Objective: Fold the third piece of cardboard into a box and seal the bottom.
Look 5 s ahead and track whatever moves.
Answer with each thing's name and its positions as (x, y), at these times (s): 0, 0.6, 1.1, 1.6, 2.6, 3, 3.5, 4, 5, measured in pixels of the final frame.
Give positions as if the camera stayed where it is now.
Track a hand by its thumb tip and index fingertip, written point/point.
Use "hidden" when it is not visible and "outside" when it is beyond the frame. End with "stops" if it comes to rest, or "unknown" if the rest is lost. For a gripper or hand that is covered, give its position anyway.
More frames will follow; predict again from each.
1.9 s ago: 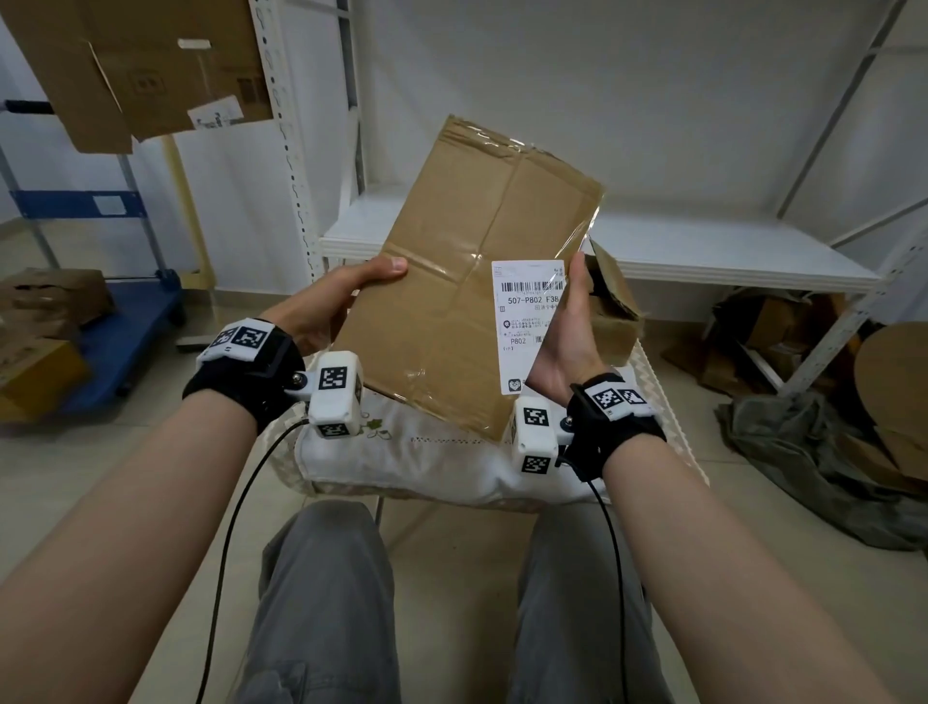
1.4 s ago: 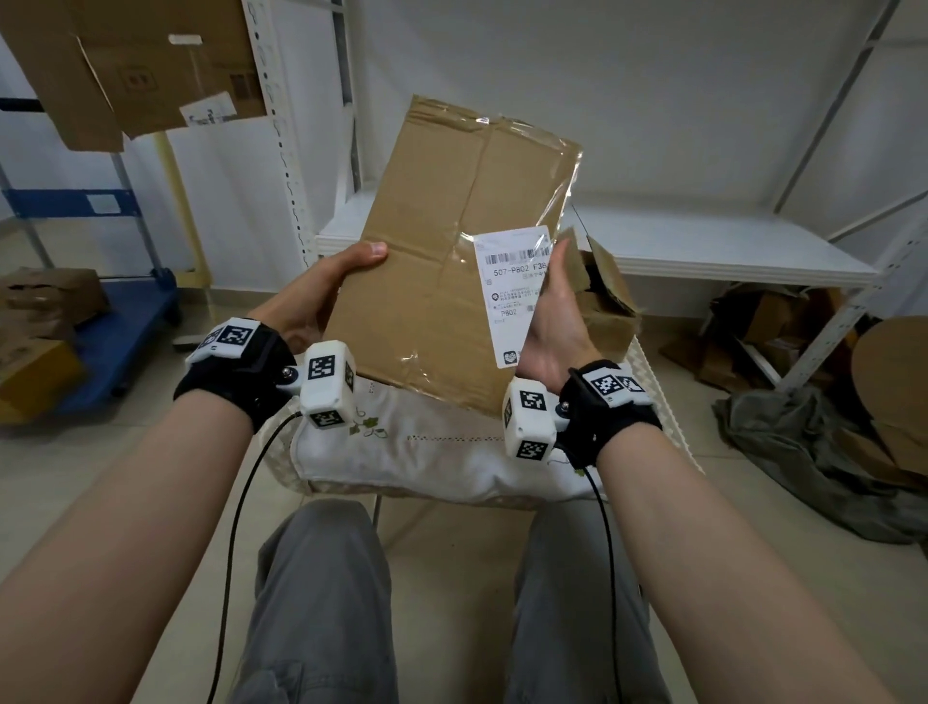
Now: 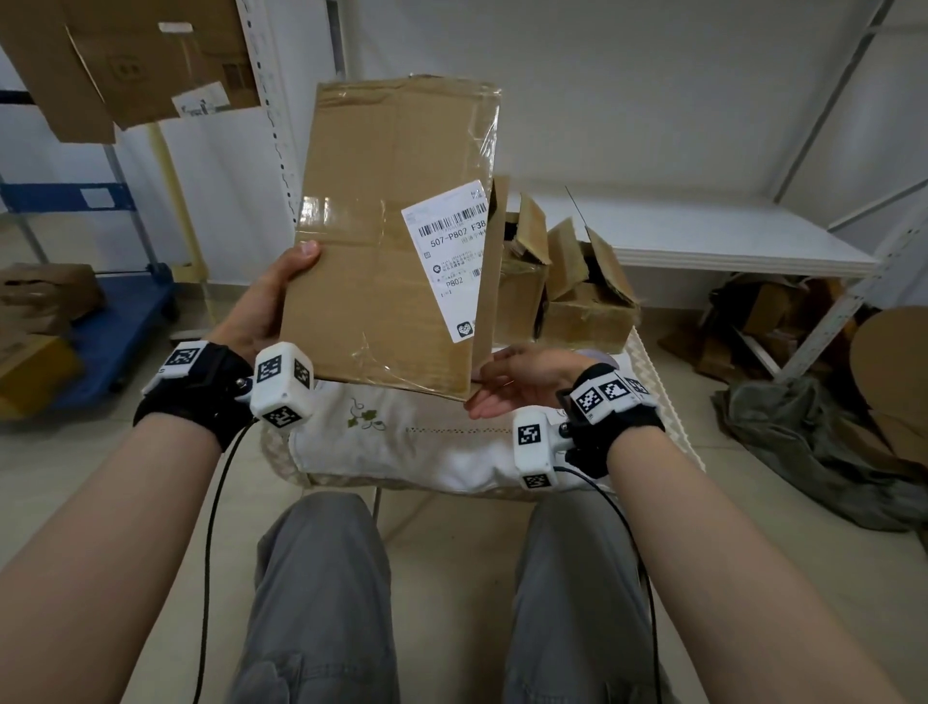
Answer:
cardboard box with white shipping label: (394, 240) (416, 241) (406, 253) (445, 288) (418, 307) (417, 304) (414, 300) (412, 301) (405, 284)
left hand: (317, 249)/(356, 263) (341, 265)/(372, 279) (343, 284)/(369, 290) (371, 301)/(368, 297) (353, 322)/(359, 319) (347, 322)/(369, 321) (348, 318)/(372, 323) (346, 309)/(368, 318) (342, 306)/(369, 316)
right hand: (477, 377)/(471, 388) (491, 382)/(487, 373) (487, 382)/(482, 377) (477, 350)/(472, 359) (500, 389)/(484, 382) (440, 369)/(448, 359) (439, 391)/(434, 380) (477, 331)/(473, 314) (505, 257)/(475, 268)

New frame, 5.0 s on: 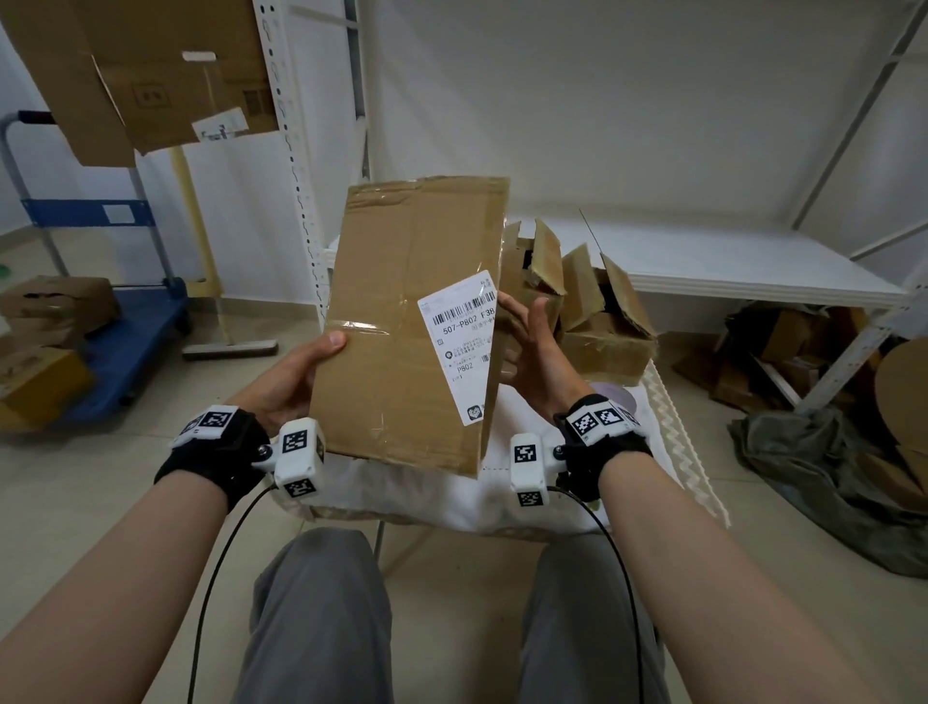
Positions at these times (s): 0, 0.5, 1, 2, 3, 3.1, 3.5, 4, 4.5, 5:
cardboard box with white shipping label: (416, 325) (414, 331) (428, 344) (478, 434) (440, 434) stops
yellow tape roll: (613, 402) (613, 402) (613, 402) hidden (561, 313) (524, 327) (467, 357) (472, 347) (470, 351) (476, 356)
left hand: (350, 343)/(378, 350) (368, 348)/(383, 347) (401, 351)/(392, 333) (422, 451)/(440, 382) (467, 414)/(446, 360) (475, 387)/(448, 327) (474, 374)/(450, 324) (469, 348)/(459, 329) (446, 355)/(455, 345) (452, 352)/(451, 338)
right hand: (521, 294)/(488, 300) (447, 321)/(471, 304) (449, 356)/(454, 325) (575, 378)/(564, 389) (575, 327)/(574, 318) (543, 335)/(537, 326) (492, 378)/(485, 363) (489, 364)/(483, 347) (487, 362)/(483, 346) (474, 361)/(477, 352)

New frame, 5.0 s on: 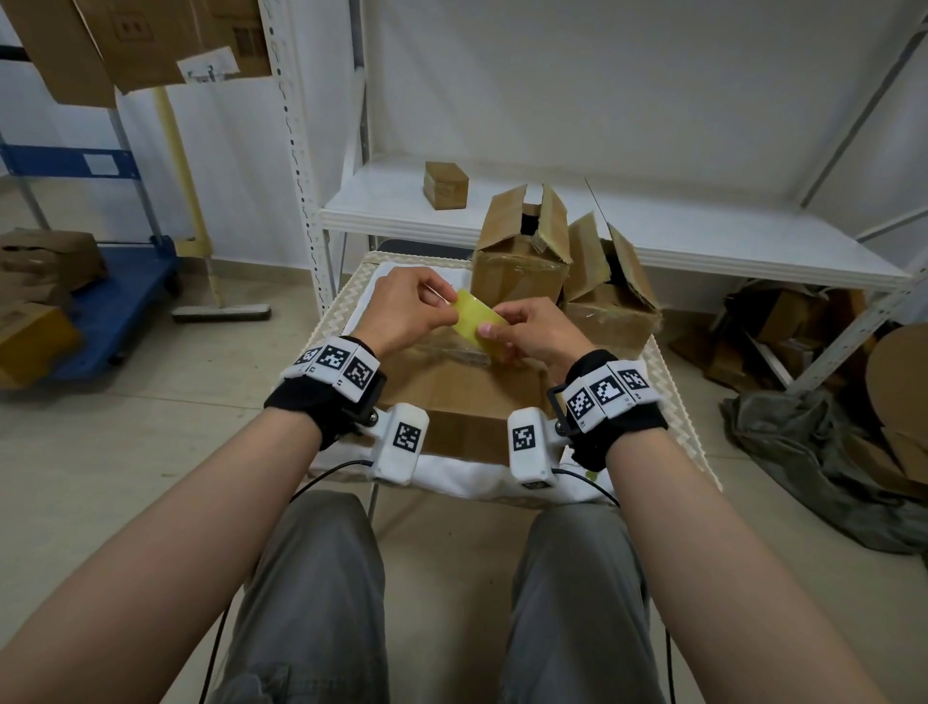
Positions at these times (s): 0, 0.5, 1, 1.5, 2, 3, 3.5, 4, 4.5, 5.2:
yellow tape roll: (478, 321) (470, 325) (456, 318) (429, 310) (450, 324) (450, 329) stops
left hand: (453, 316)/(453, 302) (450, 322)/(442, 313) (423, 307)/(423, 312) (371, 297)/(371, 300) (341, 327)/(340, 331) (350, 337)/(347, 345) (349, 344)/(348, 352) (346, 348)/(350, 346) (366, 342)/(379, 335) (383, 347)/(392, 339)
right hand: (476, 327)/(478, 318) (463, 328)/(470, 329) (465, 352)/(475, 323) (444, 318)/(445, 305) (471, 334)/(467, 315) (467, 344)/(472, 324) (461, 348)/(464, 325) (467, 352)/(467, 329) (463, 357)/(465, 336) (467, 354)/(465, 323)

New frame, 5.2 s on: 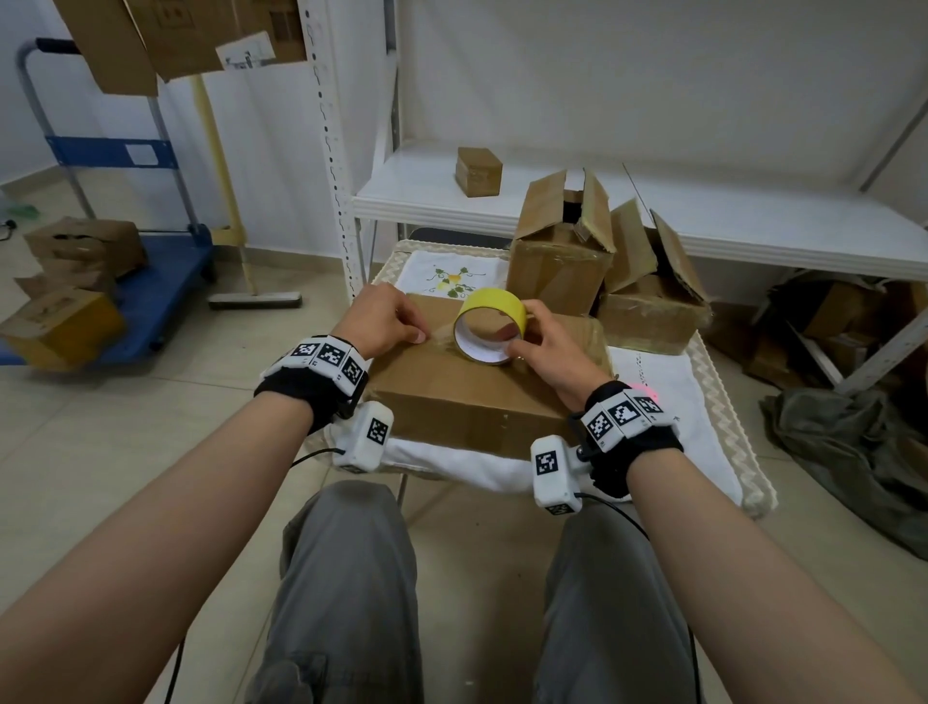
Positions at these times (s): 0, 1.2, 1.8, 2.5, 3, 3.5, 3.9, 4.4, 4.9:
yellow tape roll: (490, 325) (491, 319) (511, 321) (502, 321) (508, 325) (576, 330) (576, 333) (570, 333) (561, 338)
left hand: (420, 338)/(429, 330) (445, 337)/(431, 331) (453, 336)/(447, 335) (468, 340)/(467, 320) (467, 342)/(468, 306) (465, 342)/(465, 308) (480, 342)/(485, 345) (514, 354)/(521, 352) (503, 349)/(521, 354)
right hand: (505, 347)/(504, 314) (515, 315)/(490, 271) (535, 333)/(524, 280) (519, 338)/(525, 283) (525, 342)/(527, 327) (611, 327)/(585, 297) (601, 336)/(587, 312) (590, 349)/(588, 316) (571, 358)/(586, 321)

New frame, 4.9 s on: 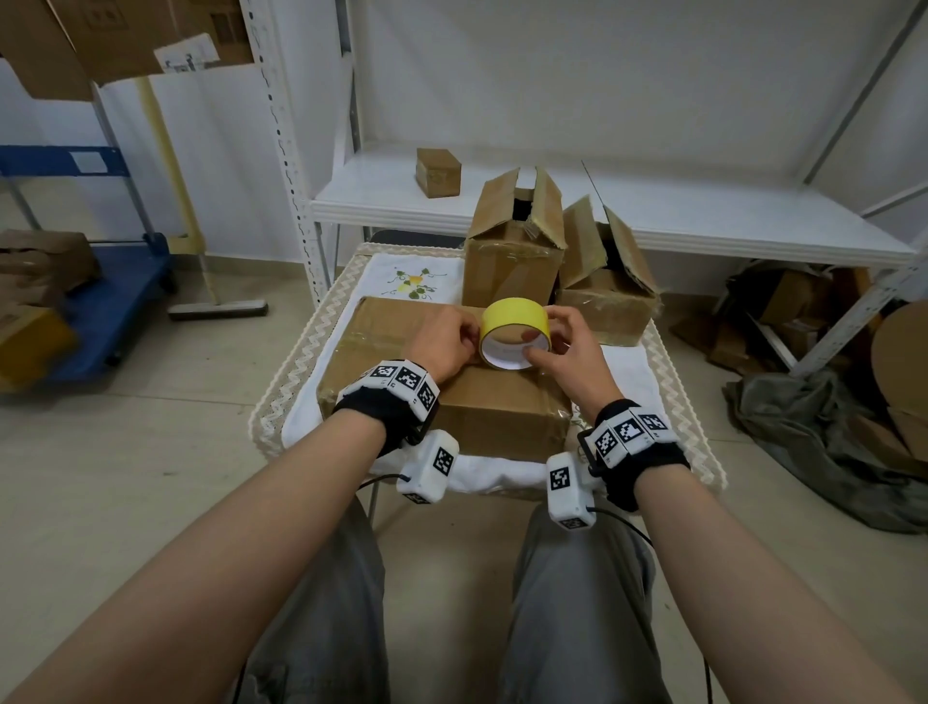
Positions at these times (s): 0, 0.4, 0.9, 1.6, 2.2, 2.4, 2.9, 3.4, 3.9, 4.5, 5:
yellow tape roll: (515, 334) (512, 333) (585, 332) (584, 335) (588, 341) (591, 339) (622, 357) (617, 368) (618, 366) (602, 380) (590, 381)
left hand: (459, 348)/(476, 352) (466, 352)/(476, 350) (485, 353)/(496, 353) (523, 348)/(527, 345) (521, 358)/(525, 349) (519, 358)/(522, 349) (533, 351)/(539, 352) (602, 382)/(595, 346) (596, 385)/(596, 346) (586, 384)/(587, 351) (579, 384)/(580, 349)
right hand: (526, 353)/(539, 316) (536, 349)/(532, 308) (609, 340)/(589, 293) (578, 357)/(580, 347) (592, 361)/(584, 347) (606, 352)/(599, 338) (643, 365)/(640, 342) (636, 385)/(628, 359) (647, 379)/(635, 350) (624, 403)/(616, 371) (614, 403)/(597, 386)

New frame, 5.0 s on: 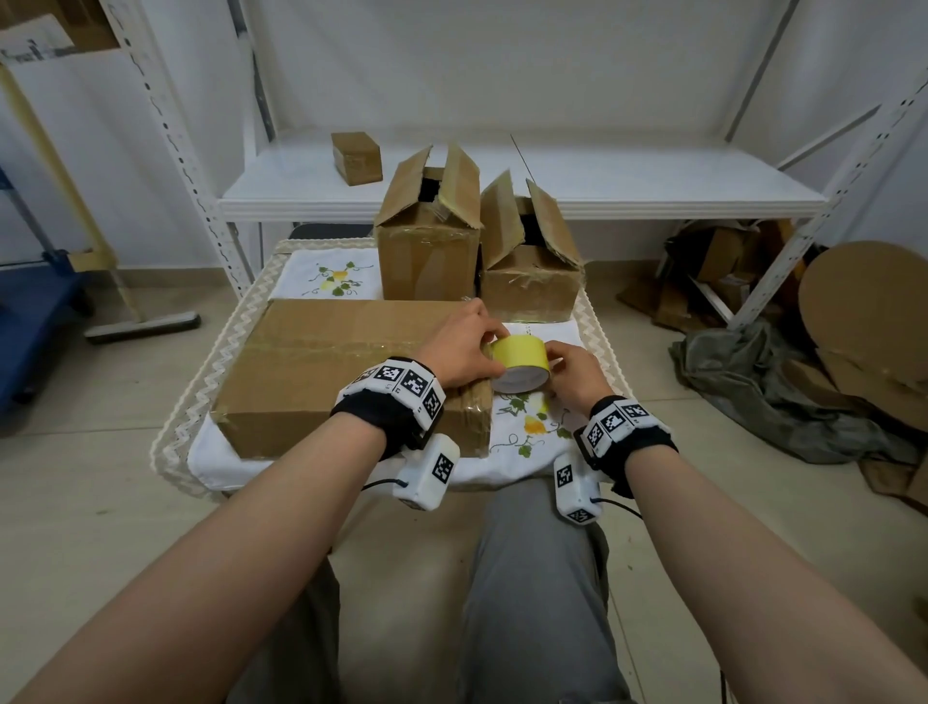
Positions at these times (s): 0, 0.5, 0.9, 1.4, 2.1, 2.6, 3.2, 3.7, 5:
small pink cutter: hidden (580, 338) (569, 312) (540, 330) (527, 341) (519, 331) (511, 332) (514, 335) hidden
right hand: (549, 381)/(530, 367) (565, 347)/(571, 337) (556, 310)/(539, 311) (549, 341)/(524, 329) (519, 340)/(516, 342) (509, 334)/(521, 328) (508, 333)/(518, 322) (508, 346)/(518, 329) (514, 352)/(499, 343)

